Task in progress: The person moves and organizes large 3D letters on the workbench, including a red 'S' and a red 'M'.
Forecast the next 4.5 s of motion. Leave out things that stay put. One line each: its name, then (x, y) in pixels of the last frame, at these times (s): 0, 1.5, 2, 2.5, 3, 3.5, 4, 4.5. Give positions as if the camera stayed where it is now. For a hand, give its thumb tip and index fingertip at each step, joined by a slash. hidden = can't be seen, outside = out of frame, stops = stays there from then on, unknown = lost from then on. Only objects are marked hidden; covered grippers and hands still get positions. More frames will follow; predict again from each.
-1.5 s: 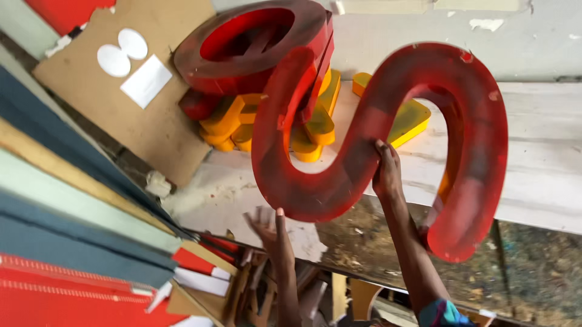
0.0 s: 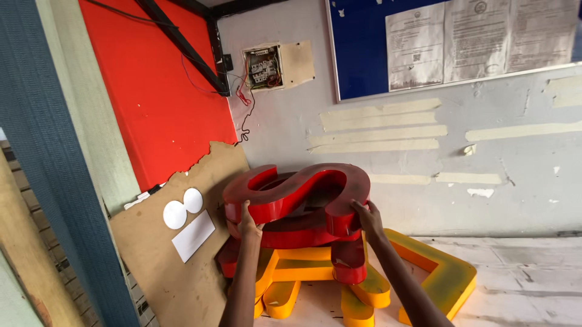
red 3D letter S: (296, 188) (291, 186) (291, 188) (287, 186) stops
left hand: (247, 196)/(248, 216) (250, 199)/(244, 197) (271, 212)/(240, 199) (269, 216)/(242, 210) (276, 218)/(247, 212) (277, 217)/(249, 211) (278, 214)/(252, 201) (271, 208)/(250, 203)
right hand: (347, 193)/(358, 195) (310, 215)/(333, 193) (315, 220)/(328, 195) (310, 226)/(325, 200) (309, 215)/(337, 187) (307, 215)/(337, 193) (307, 215)/(336, 193) (308, 232)/(334, 198)

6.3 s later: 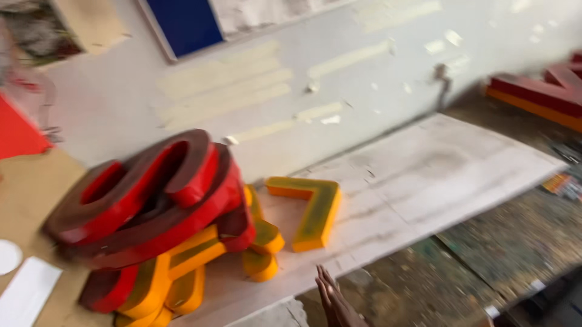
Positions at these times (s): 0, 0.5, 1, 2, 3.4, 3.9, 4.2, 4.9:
right hand: (326, 303)/(315, 281) (375, 278)/(372, 260) (517, 246)/(496, 228) (566, 164)/(546, 160) (493, 117)/(485, 117) (486, 106)/(477, 106) (512, 104)/(502, 103) outside

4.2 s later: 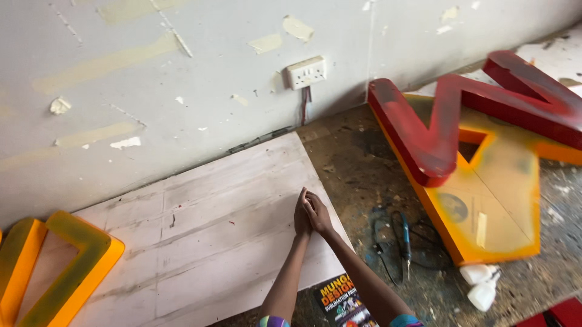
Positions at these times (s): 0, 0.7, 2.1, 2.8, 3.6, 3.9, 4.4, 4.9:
red letter M tray with white inside: (566, 315) (566, 315) (566, 315) outside outside outside outside outside
left hand: (316, 196)/(313, 179) (397, 248)/(392, 223) outside outside outside outside outside outside
right hand: (308, 179)/(308, 167) (388, 258)/(387, 238) outside outside outside outside outside outside

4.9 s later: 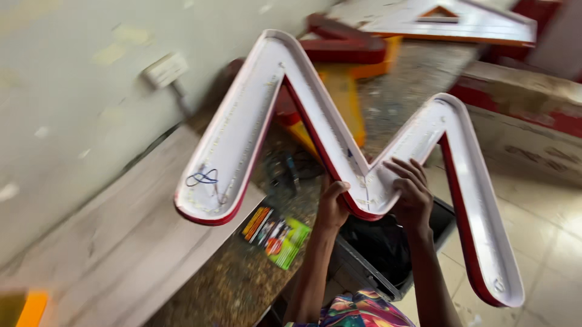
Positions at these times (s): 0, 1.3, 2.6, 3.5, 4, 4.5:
red letter M tray with white inside: (368, 191) (197, 233) (200, 238) stops
red 3D letter M with dark smudges: (314, 50) (314, 50) (299, 50) (306, 48) (305, 65) (309, 80)
left hand: (354, 183)/(345, 156) (188, 239)/(187, 236) (272, 119)/(284, 124) (283, 129)/(289, 132) (288, 128)/(294, 131) (302, 100)/(302, 102)
right hand: (384, 185)/(392, 192) (182, 219)/(192, 198) (277, 80)/(295, 77) (280, 67)/(298, 49) (293, 90)/(303, 72) (318, 109)/(320, 87)

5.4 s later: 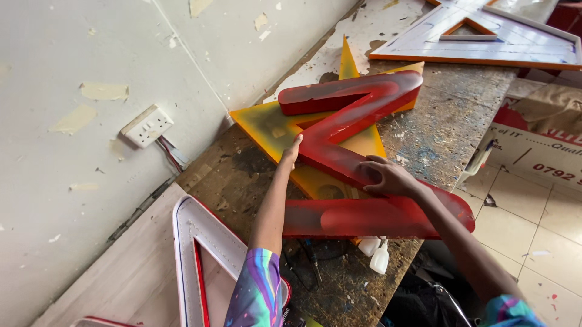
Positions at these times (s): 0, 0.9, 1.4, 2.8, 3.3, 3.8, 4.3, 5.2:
red 3D letter M with dark smudges: (318, 144) (304, 144) (278, 160) outside outside outside outside outside
left hand: (309, 127)/(294, 145) (293, 130)/(301, 143) (264, 150)/(267, 153) outside outside outside outside outside
right hand: (358, 192)/(354, 165) (368, 238)/(363, 235) (368, 235)/(362, 236) (247, 275)/(243, 268) (210, 275)/(212, 275) (192, 250)/(205, 245) (194, 259)/(198, 240) (224, 259)/(233, 236)

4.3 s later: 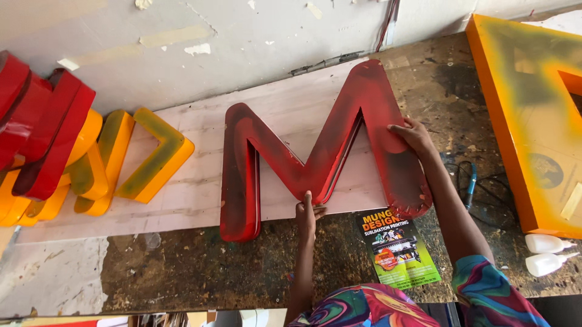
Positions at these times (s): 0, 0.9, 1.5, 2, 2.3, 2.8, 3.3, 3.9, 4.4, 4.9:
left hand: (308, 186)/(312, 199) (321, 187)/(333, 208) (404, 181)/(397, 186) (387, 171)/(377, 172) (388, 172)/(377, 170) (381, 174)/(384, 174) (378, 171)/(378, 168) (384, 173)/(381, 175) (387, 176)/(381, 177) (388, 178)/(377, 178)
right hand: (377, 127)/(385, 115) (397, 146)/(411, 135) (422, 172)/(416, 189) (398, 170)/(395, 186) (396, 165)/(393, 192) (398, 162)/(396, 179) (393, 167)/(395, 187) (392, 169)/(399, 183) (390, 165)/(398, 190) (386, 154)/(395, 186)

